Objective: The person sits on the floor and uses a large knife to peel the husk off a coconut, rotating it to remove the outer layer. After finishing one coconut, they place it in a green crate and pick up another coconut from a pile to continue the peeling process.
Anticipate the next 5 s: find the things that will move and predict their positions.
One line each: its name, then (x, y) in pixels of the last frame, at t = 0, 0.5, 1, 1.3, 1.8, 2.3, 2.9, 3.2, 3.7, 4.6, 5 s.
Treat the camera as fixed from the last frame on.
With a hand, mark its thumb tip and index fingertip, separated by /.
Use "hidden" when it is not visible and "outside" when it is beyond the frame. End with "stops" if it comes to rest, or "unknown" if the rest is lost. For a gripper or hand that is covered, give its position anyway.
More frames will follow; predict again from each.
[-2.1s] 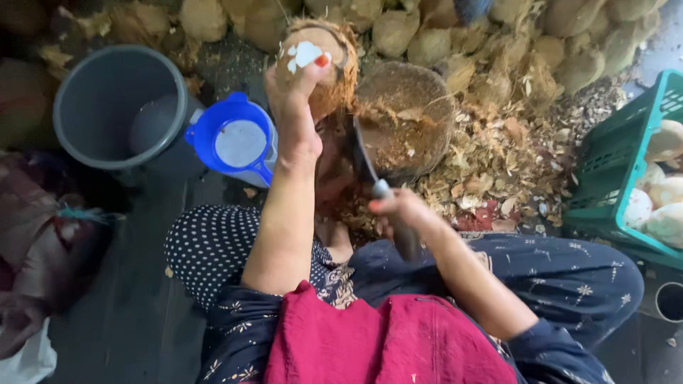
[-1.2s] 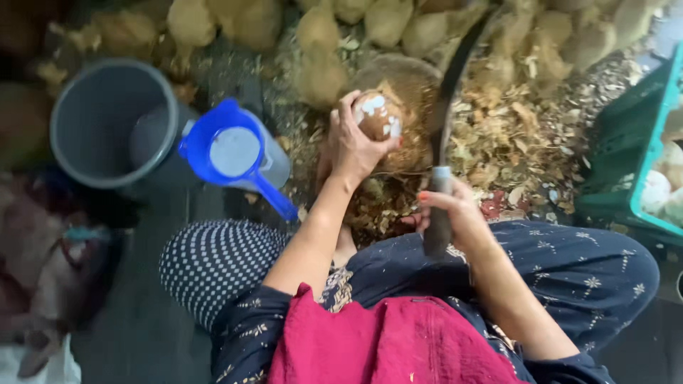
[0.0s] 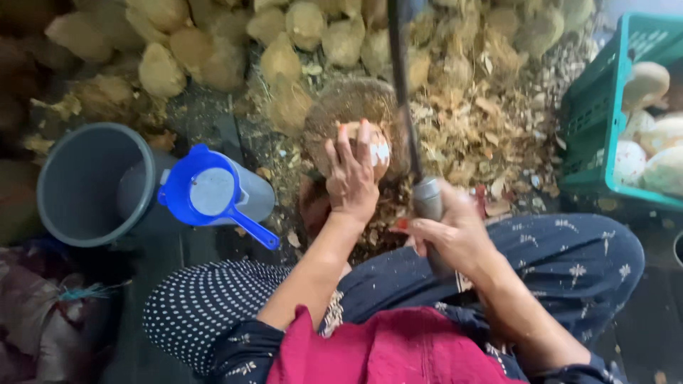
partly shelled brown coconut: (363, 153) (358, 154) (353, 156) (336, 160) (346, 150) (345, 147) (350, 150) (344, 149) (338, 152) stops
large curved knife: (411, 144) (399, 171) (394, 169) (412, 168) (402, 127) (389, 134) (398, 177) (385, 150) (381, 165) (372, 159) (371, 169)
left hand: (360, 176)/(361, 119) (355, 178)/(362, 129) (367, 184)/(343, 124) (354, 187)/(318, 128) (378, 178)/(338, 120) (361, 180)/(340, 119) (363, 180)/(348, 123) (360, 178)/(338, 125) (348, 148)/(309, 137) (333, 188)/(338, 121) (334, 182)/(332, 122)
right hand: (406, 224)/(412, 211) (393, 221)/(400, 218) (391, 223)/(401, 221) (417, 201)/(418, 208) (380, 202)/(398, 194) (378, 210)/(390, 199) (378, 206)/(386, 204) (376, 209)/(387, 210) (379, 209)/(385, 210) (369, 216)/(374, 210) (370, 215)/(374, 211)

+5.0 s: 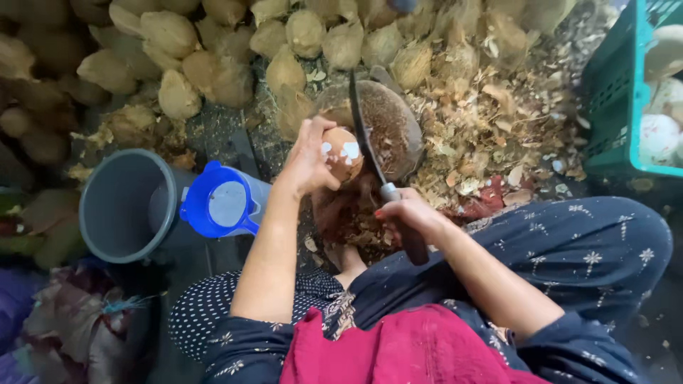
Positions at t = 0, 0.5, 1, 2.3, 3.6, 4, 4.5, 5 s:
partly shelled brown coconut: (337, 156) (338, 145) (371, 148) (355, 144) (354, 143) (355, 141) (361, 152) (365, 153)
large curved knife: (375, 169) (387, 174) (407, 156) (404, 166) (394, 154) (390, 142) (393, 167) (398, 165)
left hand: (338, 185)/(332, 126) (351, 178)/(327, 118) (386, 176)/(370, 125) (383, 164)/(342, 122) (371, 172)/(346, 119) (383, 166)/(337, 121) (388, 175)/(343, 137) (389, 172)/(344, 136)
right hand: (376, 214)/(381, 211) (388, 222)/(394, 215) (405, 211)/(406, 199) (395, 213)/(406, 211) (390, 203)/(398, 201) (383, 195)/(398, 188) (381, 221)/(392, 216) (392, 216)/(398, 210)

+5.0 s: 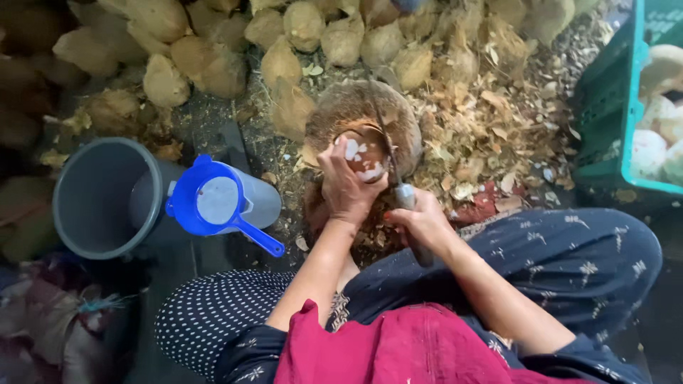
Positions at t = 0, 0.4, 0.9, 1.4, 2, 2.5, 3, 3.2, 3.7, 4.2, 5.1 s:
partly shelled brown coconut: (362, 154) (361, 153) (358, 154) (359, 149) (363, 146) (360, 141) (370, 139) (361, 140) (358, 145) (365, 130) (359, 132)
large curved knife: (395, 167) (453, 151) (400, 172) (394, 165) (395, 149) (406, 167) (400, 149) (405, 150) (405, 168) (410, 138) (401, 150)
left hand: (385, 174)/(342, 136) (385, 176)/(342, 139) (389, 182)/(347, 132) (377, 175)/(354, 127) (371, 172)/(368, 120) (380, 170)/(359, 116) (379, 171)/(377, 118) (367, 166)/(370, 115) (378, 170)/(358, 117) (378, 152)/(371, 110) (375, 155)/(368, 107)
right hand: (388, 218)/(393, 213) (398, 216)/(413, 214) (394, 219)/(400, 212) (389, 210)/(396, 206) (393, 206)/(399, 199) (395, 207)/(402, 206) (403, 199)/(406, 190) (397, 202)/(404, 201) (396, 211)/(404, 208) (394, 209)/(412, 207) (388, 198)/(397, 198)

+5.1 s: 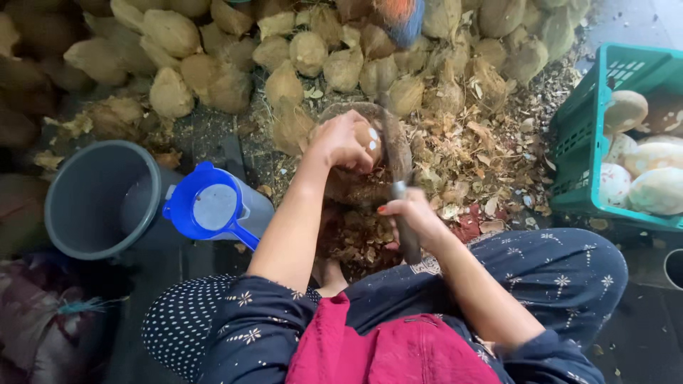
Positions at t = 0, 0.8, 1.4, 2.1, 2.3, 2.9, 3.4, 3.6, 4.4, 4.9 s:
partly shelled brown coconut: (357, 147) (355, 155) (358, 165) (357, 172) (358, 171) (359, 169) (360, 175) (359, 171) (347, 165) (353, 162)
large curved knife: (396, 165) (383, 168) (387, 174) (394, 182) (397, 183) (394, 171) (390, 183) (415, 163) (394, 190) (393, 184)
left hand: (371, 169)/(367, 125) (373, 176)/(344, 135) (377, 182)/(359, 140) (371, 180)/(366, 156) (368, 181)/(365, 155) (369, 180)/(368, 158) (375, 181)/(370, 157) (369, 183)/(369, 158) (371, 182)/(337, 136) (378, 183)/(344, 136)
right hand: (382, 210)/(390, 210) (370, 218)/(378, 215) (386, 225)/(391, 217) (379, 226)/(388, 221) (386, 229)/(392, 222) (386, 239)/(393, 232) (380, 232)/(390, 228) (391, 219)/(404, 214) (383, 229)/(391, 225) (384, 229)/(391, 226)

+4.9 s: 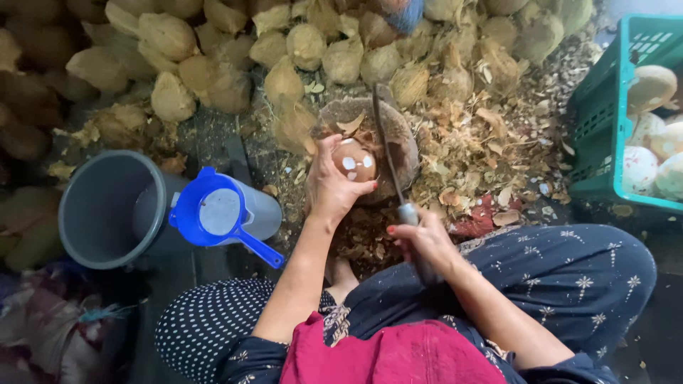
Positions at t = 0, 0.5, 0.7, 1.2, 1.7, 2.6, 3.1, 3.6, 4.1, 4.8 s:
large curved knife: (395, 183) (385, 190) (415, 148) (396, 154) (385, 184) (399, 176) (402, 188) (403, 159) (397, 179) (391, 172)
left hand: (379, 184)/(341, 137) (374, 179)/(331, 141) (371, 181)/(332, 143) (373, 182)/(331, 145) (367, 190)/(347, 141) (376, 184)/(360, 156) (374, 189)/(356, 149) (365, 193)/(359, 141) (377, 185)/(342, 136) (378, 185)/(354, 139)
right hand: (388, 231)/(395, 227) (381, 240)/(387, 237) (385, 219)/(399, 213) (387, 226)/(394, 218) (383, 232)/(390, 231) (389, 234)/(400, 232) (395, 231)/(401, 232) (390, 221)/(403, 216) (391, 229)/(397, 225) (381, 222)/(388, 221)

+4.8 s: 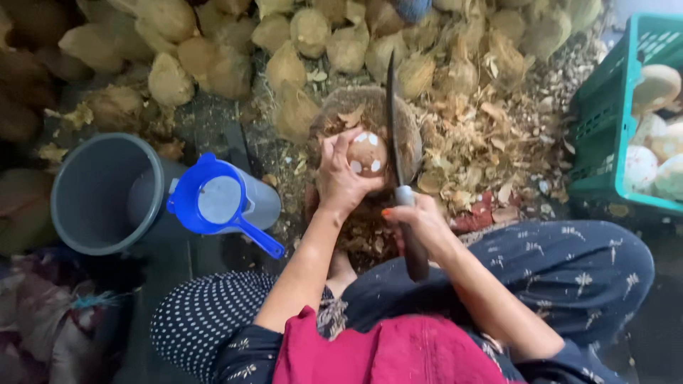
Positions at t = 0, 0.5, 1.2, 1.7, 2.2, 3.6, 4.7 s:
partly shelled brown coconut: (362, 156) (363, 155) (365, 154) (361, 155) (362, 155) (366, 169) (364, 173)
large curved knife: (397, 165) (399, 170) (405, 155) (402, 168) (404, 175) (401, 180) (403, 194)
left hand: (383, 178)/(360, 131) (381, 181)/(365, 133) (373, 182)/(370, 129) (372, 183)/(362, 128) (384, 175)/(351, 125) (384, 187)/(371, 151) (378, 187)/(374, 164)
right hand: (384, 216)/(392, 215) (389, 217)/(398, 218) (398, 220)/(403, 207) (401, 214)/(405, 211) (395, 220)/(401, 218) (390, 226)/(400, 220) (397, 240)/(403, 239)

